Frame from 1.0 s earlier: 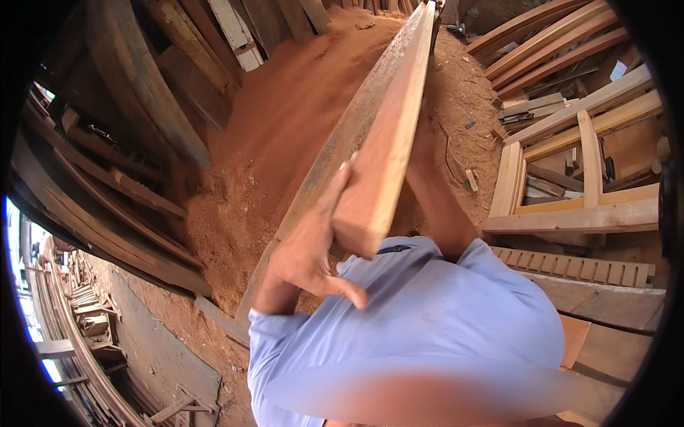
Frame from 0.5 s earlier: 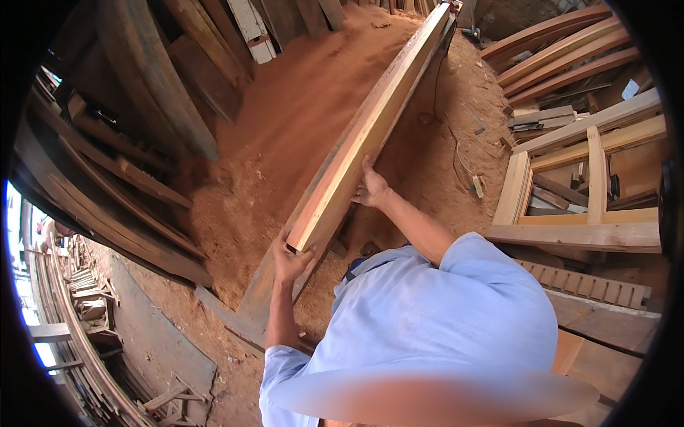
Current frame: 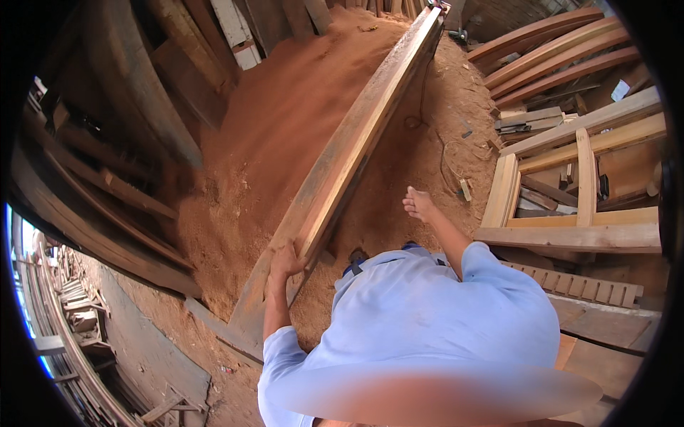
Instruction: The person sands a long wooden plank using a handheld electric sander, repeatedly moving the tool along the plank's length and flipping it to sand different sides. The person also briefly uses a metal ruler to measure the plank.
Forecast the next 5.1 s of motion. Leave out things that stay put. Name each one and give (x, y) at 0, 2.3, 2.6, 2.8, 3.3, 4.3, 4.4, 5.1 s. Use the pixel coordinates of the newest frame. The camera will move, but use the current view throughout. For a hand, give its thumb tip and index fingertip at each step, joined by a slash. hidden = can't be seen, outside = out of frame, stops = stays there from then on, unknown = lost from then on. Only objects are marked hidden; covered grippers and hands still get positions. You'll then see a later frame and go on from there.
long wooden plank: (361, 139) (382, 84) (382, 84) (382, 84) (382, 84) (382, 84) (382, 84) (408, 66)
left hand: (305, 259)/(291, 240) (415, 51)/(399, 43) (413, 55)/(396, 48) (409, 53)/(393, 50) (429, 26)/(421, 22) (457, 36)/(457, 41) (462, 40)/(464, 45) (451, 17)/(445, 26)

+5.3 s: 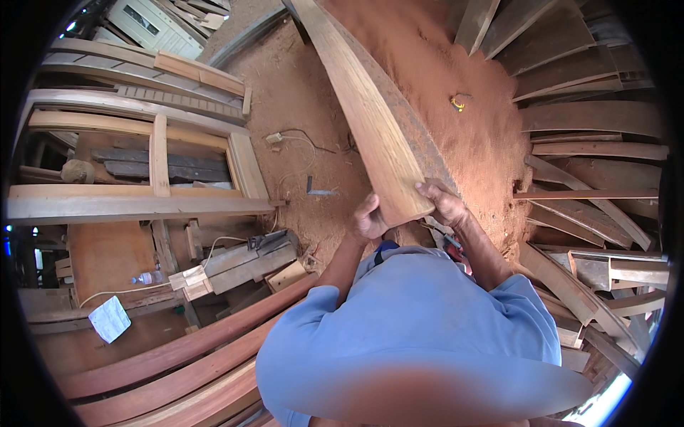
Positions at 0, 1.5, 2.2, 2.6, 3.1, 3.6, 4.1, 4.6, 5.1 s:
long wooden plank: (369, 123) (353, 96) (387, 124) (387, 119) (395, 119) stops
red handheld electric sander: (457, 254) (457, 254) (457, 254) (457, 254) (468, 254) (439, 209) (416, 174) (396, 114) (439, 187)
black power cord: (351, 144) (351, 144) (351, 144) (351, 144) (383, 158) (388, 187) (375, 192) (363, 185) (384, 171)
left hand: (376, 194)/(397, 178) (324, 160)/(358, 136) (412, 186)/(413, 195) (418, 203)/(408, 210) (410, 239)/(413, 217) (391, 249)/(393, 241) (375, 250)/(376, 245) (378, 221)/(372, 218) (397, 252)/(399, 244)
right hand: (419, 184)/(405, 186) (449, 122)/(393, 137) (430, 193)/(431, 202) (462, 262)/(453, 262) (495, 250)/(489, 249) (444, 209)/(441, 223) (414, 184)/(417, 190) (389, 99)/(392, 114) (445, 197)/(444, 200)

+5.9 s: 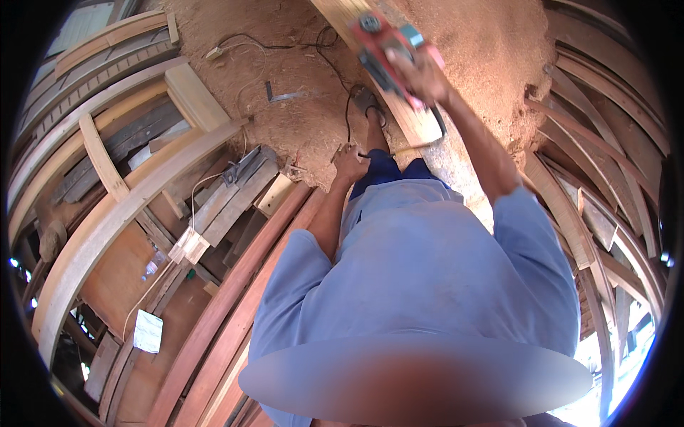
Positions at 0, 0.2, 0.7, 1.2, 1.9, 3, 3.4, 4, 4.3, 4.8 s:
long wooden plank: (344, 16) (344, 16) (344, 16) (344, 16) (363, 15) (327, 12) (334, 32) outside outside outside
red handheld electric sander: (395, 59) (435, 147) (362, 42) (391, 17) (505, 197) (504, 233) (504, 233) hidden hidden hidden
black power cord: (347, 120) (357, 119) (350, 112) (340, 74) (272, 47) stops
left hand: (365, 162)/(362, 152) (382, 181)/(381, 171) (367, 159)/(362, 150) (369, 115)/(355, 106) (401, 105)/(392, 103) (387, 106)/(390, 103) (376, 118)/(396, 114) (184, 337)/(395, 53) unknown
right hand: (387, 56)/(394, 50) (436, 170)/(436, 153) (357, 42)/(371, 49) (400, 12)/(411, 32) (478, 183)/(476, 183) (514, 168)/(513, 166) (412, 136)/(410, 136) (349, 369)/(582, 336) unknown

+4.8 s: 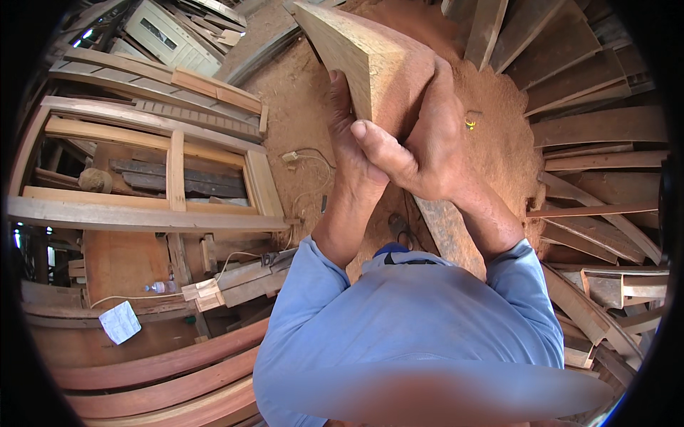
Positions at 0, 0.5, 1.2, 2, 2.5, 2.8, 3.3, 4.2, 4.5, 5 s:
long wooden plank: (361, 59) (387, 130) (401, 147) (408, 166) (408, 166) (408, 166) (406, 157) (411, 165) (406, 145) (394, 118)
red handheld electric sander: hidden hidden (496, 310) (474, 241) (459, 237) (436, 180) (391, 100) (389, 116) (393, 97) (429, 165)
black power cord: (326, 162) (326, 162) (326, 162) (462, 314) (421, 267) (409, 248) (417, 202) (377, 156) stops
left hand: (323, 76)/(379, 56) (422, 190)/(432, 191) (435, 230)/(424, 236) (447, 315)/(467, 309) (428, 293)/(427, 287) (414, 247)/(408, 240) (430, 231)/(419, 211) (438, 252)/(433, 251) stops
right hand: (363, 132)/(407, 50) (452, 205)/(447, 204) (502, 314)/(507, 309) (479, 243)/(477, 255) (459, 243)/(463, 247) (433, 178)/(437, 187) (379, 86)/(390, 103) (383, 116)/(391, 122) (381, 88)/(387, 98) (427, 164)/(430, 168)

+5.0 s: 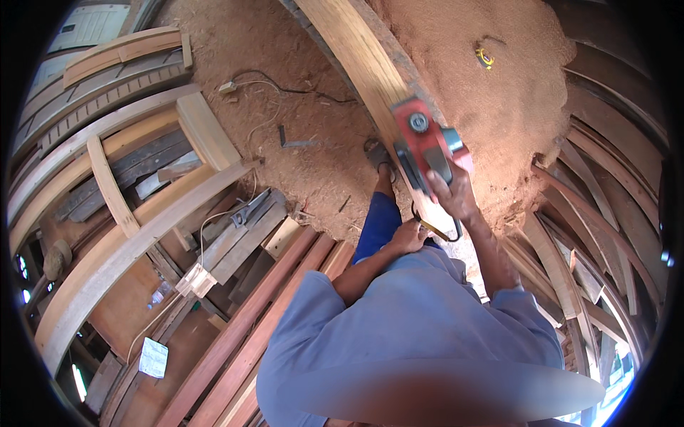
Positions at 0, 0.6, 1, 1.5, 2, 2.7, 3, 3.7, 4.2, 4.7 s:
long wooden plank: (374, 80) (361, 70) (364, 77) (305, 24) (305, 24) (399, 111) (390, 105) (374, 90) (356, 94) (328, 108)
red handheld electric sander: (430, 147) outside (438, 164) (368, 70) (361, 30) (499, 295) (490, 310) (483, 296) stops
left hand: (428, 230)/(423, 223) (429, 231)/(422, 216) (417, 229)/(410, 220) (383, 195)/(385, 194) (357, 187)/(358, 190) (411, 181)/(402, 172) (414, 189)/(407, 181) (423, 208)/(420, 201) (404, 203)/(396, 194) (374, 227)/(377, 212)
right hand: (431, 168)/(432, 162) outside/(348, 4) (441, 170)/(439, 180) (363, 67)/(373, 74) (376, 15)/(385, 39) (484, 285)/(484, 280) (481, 302)/(478, 298) (479, 225)/(481, 219) (409, 222)/(430, 207) (388, 240)/(403, 223)

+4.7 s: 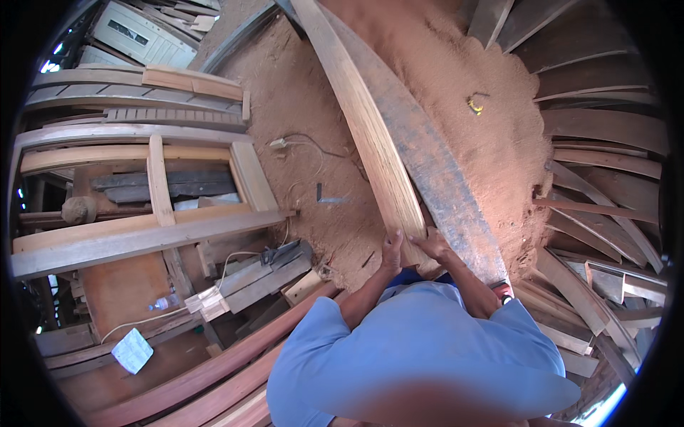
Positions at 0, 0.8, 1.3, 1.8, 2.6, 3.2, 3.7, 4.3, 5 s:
long wooden plank: (369, 133) (358, 31) (366, 13) (378, 43) (366, 128) (409, 130) (406, 133) (401, 119) (356, 134)
left hand: (399, 230)/(401, 226) (306, 148)/(402, 72) (292, 116)/(417, 35) (318, 171)/(420, 90) (389, 223)/(418, 212) (442, 196)/(438, 203) (399, 239)/(397, 242) (418, 218)/(406, 218) (403, 239)/(397, 235)
right hand: (411, 238)/(423, 232) (375, 258)/(482, 63) (360, 285)/outside (393, 261)/(482, 84) (446, 225)/(433, 226) (471, 204)/(471, 204) (455, 220)/(474, 193) (448, 223)/(462, 187) (409, 252)/(425, 242)

